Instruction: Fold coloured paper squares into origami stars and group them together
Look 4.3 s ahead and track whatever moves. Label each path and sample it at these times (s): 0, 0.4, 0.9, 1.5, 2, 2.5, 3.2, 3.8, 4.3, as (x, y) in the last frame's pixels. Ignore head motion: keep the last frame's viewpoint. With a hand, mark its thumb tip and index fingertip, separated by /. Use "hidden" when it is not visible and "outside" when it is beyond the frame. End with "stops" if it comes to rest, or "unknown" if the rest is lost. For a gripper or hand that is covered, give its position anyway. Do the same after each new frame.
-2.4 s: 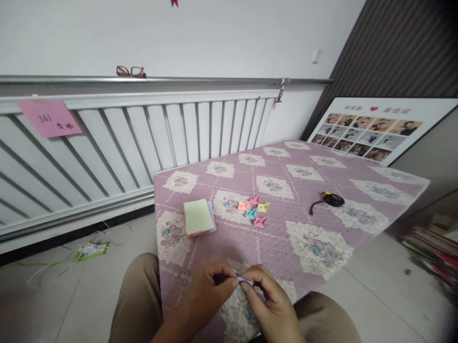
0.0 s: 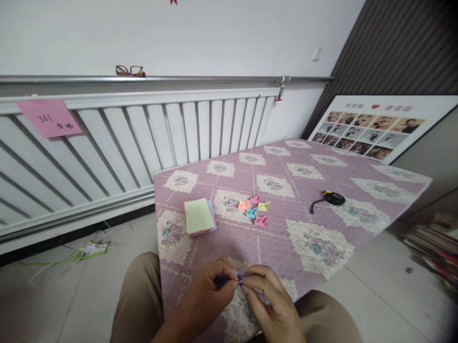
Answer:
lavender folded origami paper: (238, 278) (238, 278) (238, 278) (238, 280) (239, 278) (239, 277) (233, 274) (234, 273) (240, 267)
left hand: (233, 282)/(236, 286) (233, 281)/(236, 287) (233, 282)/(237, 288) (235, 283)/(240, 282) (233, 278)/(238, 285) (232, 279)/(237, 286) (229, 283)/(227, 250) (230, 286)/(231, 256) unknown
right hand: (247, 283)/(241, 284) (246, 283)/(240, 283) (245, 283)/(240, 284) (245, 282)/(242, 289) (245, 281)/(241, 285) (244, 279)/(244, 288) (246, 272)/(250, 272) (245, 269)/(246, 284) (254, 265)/(253, 279)

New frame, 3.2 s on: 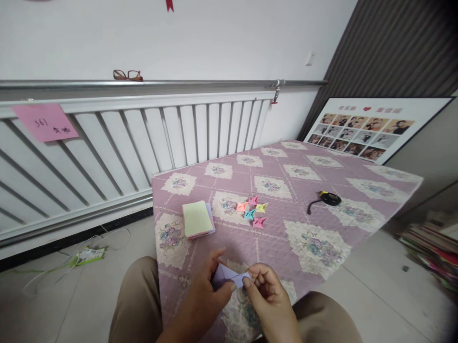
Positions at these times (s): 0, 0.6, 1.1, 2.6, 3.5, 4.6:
lavender folded origami paper: (231, 277) (232, 276) (239, 270) (224, 264) stops
right hand: (244, 275)/(249, 274) (243, 271)/(245, 287) (253, 268)/(252, 281) (235, 276)/(234, 292) stops

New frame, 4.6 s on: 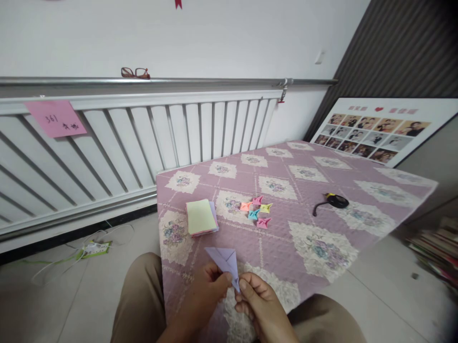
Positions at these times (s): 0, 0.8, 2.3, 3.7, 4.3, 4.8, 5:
lavender folded origami paper: (228, 264) (228, 273) (238, 291) (236, 289) (236, 292) stops
left hand: (232, 275)/(232, 279) (215, 274)/(208, 251) (229, 293)/(235, 295) (229, 295)/(236, 298) (227, 297)/(235, 299) (235, 312)/(238, 307) (231, 303)/(237, 307)
right hand: (240, 277)/(238, 288) (239, 283)/(244, 293) (244, 298)/(240, 293) (244, 298)/(239, 297) (248, 304)/(239, 301) stops

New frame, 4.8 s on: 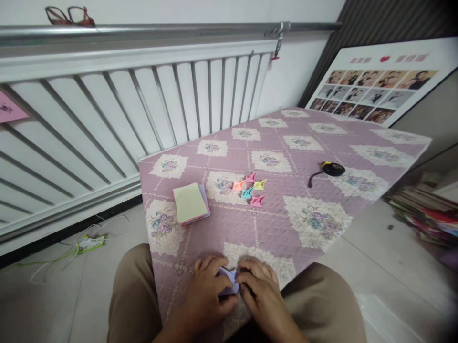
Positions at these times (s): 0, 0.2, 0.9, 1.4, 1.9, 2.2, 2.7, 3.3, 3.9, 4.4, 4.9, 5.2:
left hand: (231, 295)/(234, 290) (227, 288)/(233, 290) (224, 286)/(232, 291) (226, 288)/(235, 292) (225, 289)/(235, 293) (224, 290)/(236, 294) (226, 289)/(236, 286) (228, 290)/(236, 293) (226, 290)/(237, 297) (227, 290)/(234, 295) (226, 289)/(233, 285) (224, 284)/(229, 287)

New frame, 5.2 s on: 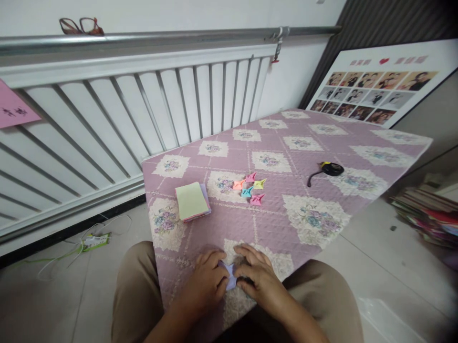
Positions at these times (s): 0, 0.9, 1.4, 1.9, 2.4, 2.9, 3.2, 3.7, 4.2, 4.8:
lavender folded origami paper: (229, 274) (225, 270) (223, 272) (221, 271) (218, 272) (218, 272) (217, 272) (218, 273) (223, 272) (223, 272)
left hand: (224, 277)/(229, 280) (218, 279)/(226, 276) (213, 278)/(220, 269) (209, 278)/(216, 269) (203, 281)/(208, 272) (203, 283)/(204, 286) (202, 281)/(205, 287) (202, 280)/(203, 285) (208, 280)/(221, 273) (212, 286)/(222, 274)
right hand: (243, 281)/(235, 278) (240, 272)/(235, 272) (235, 269)/(235, 271) (234, 268)/(236, 272) (234, 267)/(235, 269) (234, 267)/(235, 270) (234, 267)/(236, 270) (234, 267)/(236, 270) (235, 265)/(234, 268) (231, 262)/(233, 264)

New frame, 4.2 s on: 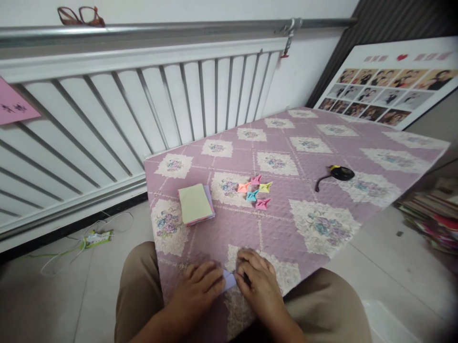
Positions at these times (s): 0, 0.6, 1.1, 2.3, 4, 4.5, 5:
lavender folded origami paper: (227, 280) (226, 280) (227, 279) (237, 279) (233, 245) (231, 244) (231, 250)
left hand: (212, 288)/(225, 281) (215, 295)/(226, 282) (218, 289)/(225, 283) (230, 282)/(232, 281) (243, 255)/(245, 261) unknown
right hand: (240, 274)/(239, 276) (236, 270)/(238, 272) (240, 270)/(239, 265) (243, 285)/(238, 278) (256, 260)/(251, 270) (263, 258)/(253, 265) (253, 268)/(251, 277)

